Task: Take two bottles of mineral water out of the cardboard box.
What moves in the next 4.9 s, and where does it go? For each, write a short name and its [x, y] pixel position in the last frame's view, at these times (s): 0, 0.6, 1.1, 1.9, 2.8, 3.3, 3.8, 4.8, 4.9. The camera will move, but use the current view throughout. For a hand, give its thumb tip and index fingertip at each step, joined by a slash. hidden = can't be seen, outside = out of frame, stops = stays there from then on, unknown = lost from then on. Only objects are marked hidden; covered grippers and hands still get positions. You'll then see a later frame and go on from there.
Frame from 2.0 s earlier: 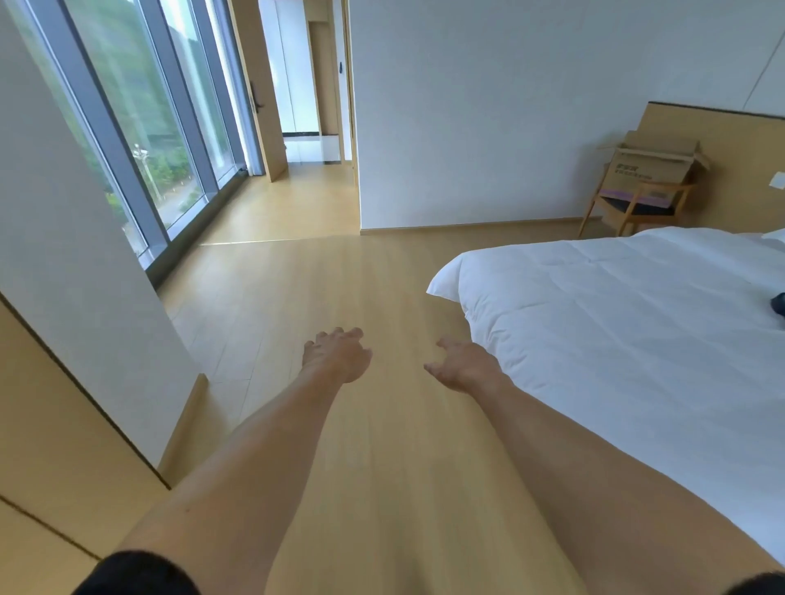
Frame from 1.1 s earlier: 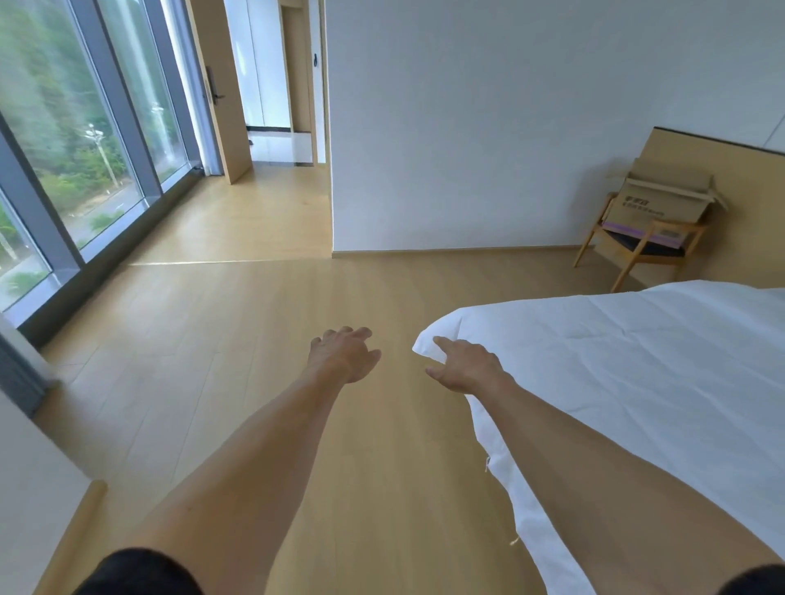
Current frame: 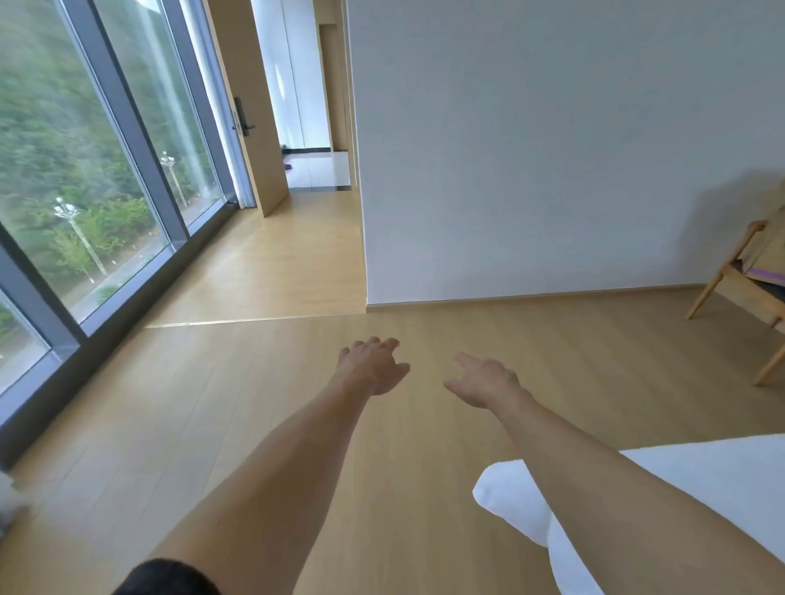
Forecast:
left hand: [406, 362]/[395, 340] [474, 280]/[472, 271] [531, 234]/[534, 230] [664, 213]/[666, 213] outside outside outside outside outside
right hand: [445, 379]/[458, 358] [508, 297]/[516, 291] [552, 256]/[565, 254] [679, 236]/[698, 236] outside outside outside outside outside

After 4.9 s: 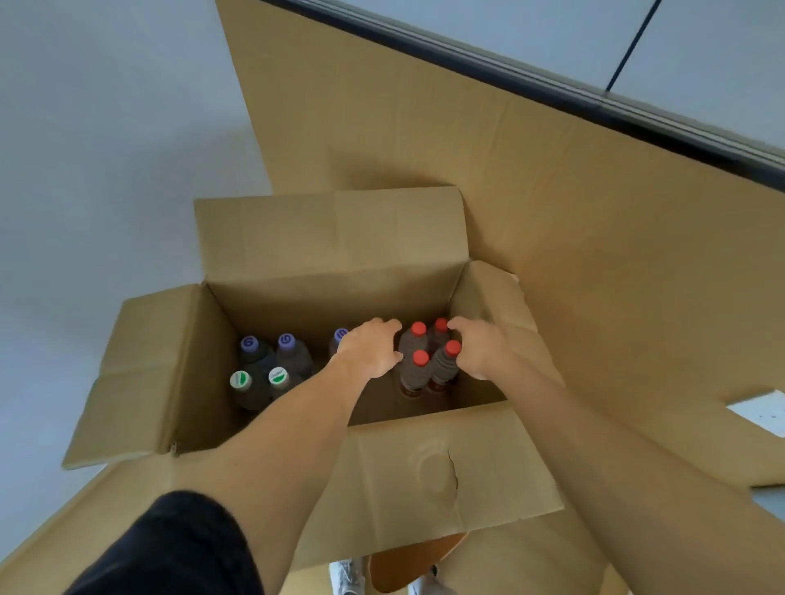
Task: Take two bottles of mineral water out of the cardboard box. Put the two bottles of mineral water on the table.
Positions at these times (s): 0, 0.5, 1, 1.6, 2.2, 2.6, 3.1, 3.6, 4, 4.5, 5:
red-capped water bottle with red label: [413, 375] [418, 368] [377, 374] [360, 384] [364, 370] [349, 331] [340, 322] [315, 344] [299, 376] outside hidden
red-capped water bottle with red label: [443, 367] [442, 355] [437, 361] [420, 373] [423, 367] [400, 328] [385, 328] [370, 338] [360, 354] outside hidden
left hand: [401, 353]/[397, 321] [421, 365]/[419, 352] [375, 370]/[375, 362] [361, 396]/[363, 363] [369, 376]/[361, 356] [361, 313]/[359, 304] [343, 282]/[341, 286] [331, 292]/[316, 296] [299, 315]/[279, 316] outside unknown
right hand: [464, 353]/[450, 321] [458, 363]/[446, 340] [442, 352]/[439, 349] [420, 383]/[413, 359] [426, 375]/[427, 357] [400, 303]/[396, 299] [382, 257]/[367, 290] [345, 274]/[341, 304] [316, 304]/[315, 335] outside unknown

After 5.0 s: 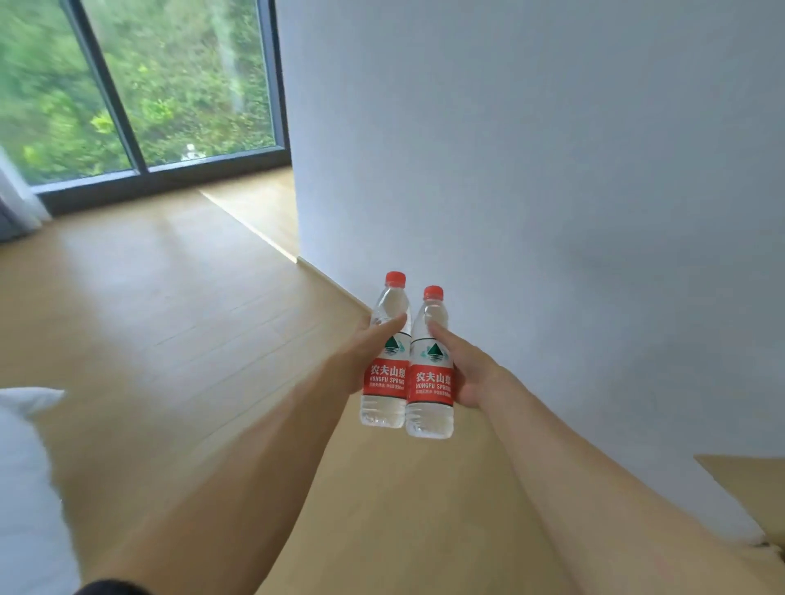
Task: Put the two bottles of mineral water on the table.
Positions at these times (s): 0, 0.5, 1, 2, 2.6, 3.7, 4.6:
red-capped water bottle with red label: [388, 355] [212, 323] [149, 265] [0, 204] outside outside outside
red-capped water bottle with red label: [430, 366] [258, 317] [190, 258] [42, 197] outside outside outside
left hand: [409, 320]/[392, 323] [218, 279]/[221, 300] [156, 229]/[152, 250] outside/[4, 190] outside outside outside
right hand: [421, 324]/[412, 346] [236, 283]/[234, 308] [159, 230]/[164, 259] [4, 174]/[19, 200] outside outside outside

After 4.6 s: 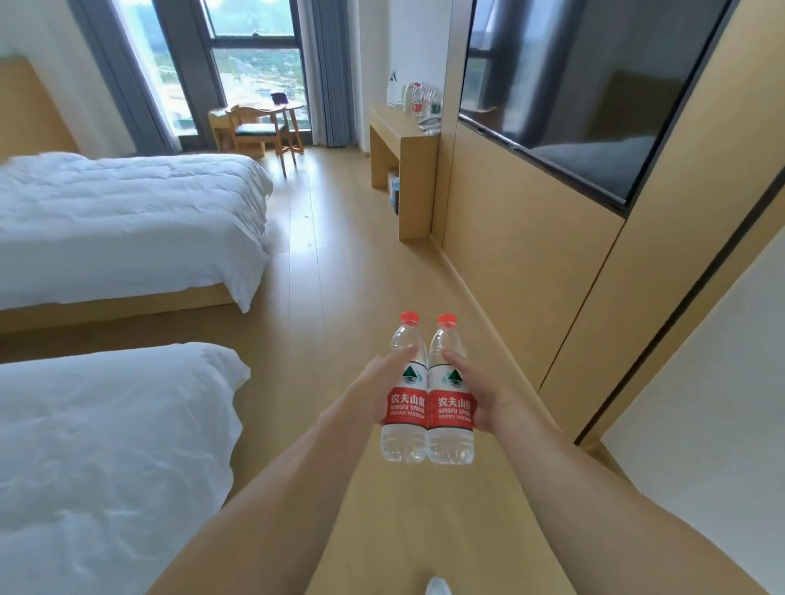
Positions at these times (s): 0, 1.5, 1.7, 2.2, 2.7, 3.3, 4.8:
red-capped water bottle with red label: [406, 391] [353, 192] [348, 187] [348, 155] [338, 143] [327, 125] [335, 100]
red-capped water bottle with red label: [449, 393] [375, 196] [368, 189] [364, 161] [353, 145] [341, 128] [345, 104]
left hand: [428, 351]/[419, 369] [360, 171]/[361, 189] [355, 167]/[357, 184] [353, 139]/[357, 152] [343, 128]/[343, 142] [332, 113]/[332, 123] [339, 92]/[339, 99]
right hand: [432, 354]/[423, 376] [365, 177]/[363, 194] [359, 172]/[359, 187] [355, 145]/[355, 161] [345, 133]/[346, 145] [335, 118]/[336, 127] [342, 95]/[342, 103]

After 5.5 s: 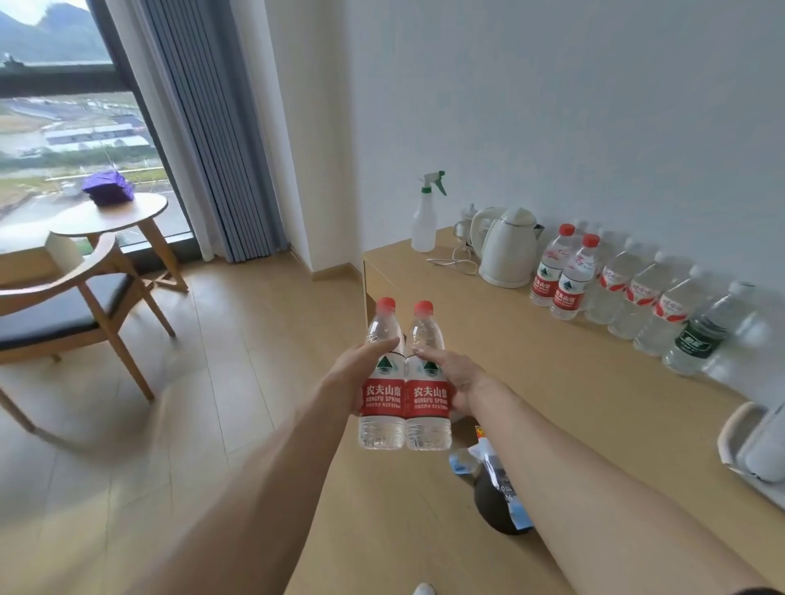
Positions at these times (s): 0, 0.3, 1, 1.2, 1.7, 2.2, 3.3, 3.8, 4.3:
red-capped water bottle with red label: [383, 378] [414, 310] [555, 281] [565, 279] [580, 287] [578, 292] [594, 267] stops
red-capped water bottle with red label: [427, 379] [449, 323] [593, 328] [605, 328] [620, 330] [612, 338] [609, 330] [625, 317] [629, 312]
left hand: [405, 346]/[398, 358] [430, 287]/[422, 300] [579, 280]/[576, 278] [590, 285]/[585, 280] [581, 308]/[591, 290] [575, 309]/[587, 292] [606, 262]/[614, 260] stops
right hand: [408, 353]/[405, 364] [435, 295]/[433, 305] [581, 291]/[588, 298] [591, 294]/[612, 298] [597, 315]/[628, 305] [592, 323]/[625, 320] [609, 306]/[631, 300] [626, 296]/[650, 292] [629, 291]/[649, 288]

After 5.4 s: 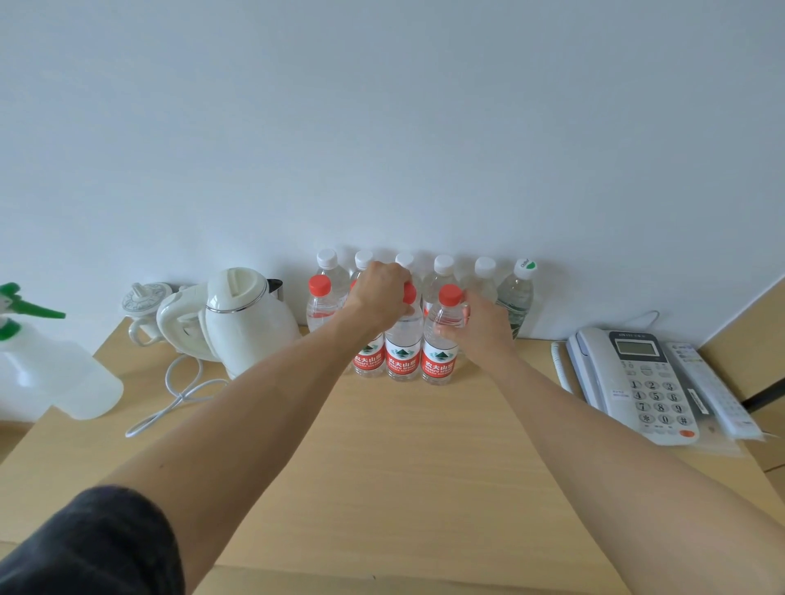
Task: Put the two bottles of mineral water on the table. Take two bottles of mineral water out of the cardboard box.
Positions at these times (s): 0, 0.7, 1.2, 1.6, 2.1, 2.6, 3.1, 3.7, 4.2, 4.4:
left hand: [408, 307]/[404, 295] [410, 307]/[399, 294] [408, 270]/[393, 263] [424, 248]/[409, 232] [620, 313]/[610, 288] outside unknown
right hand: [438, 326]/[456, 305] [437, 329]/[455, 303] [449, 318]/[462, 290] [487, 286]/[508, 282] [682, 368]/[710, 345] outside unknown

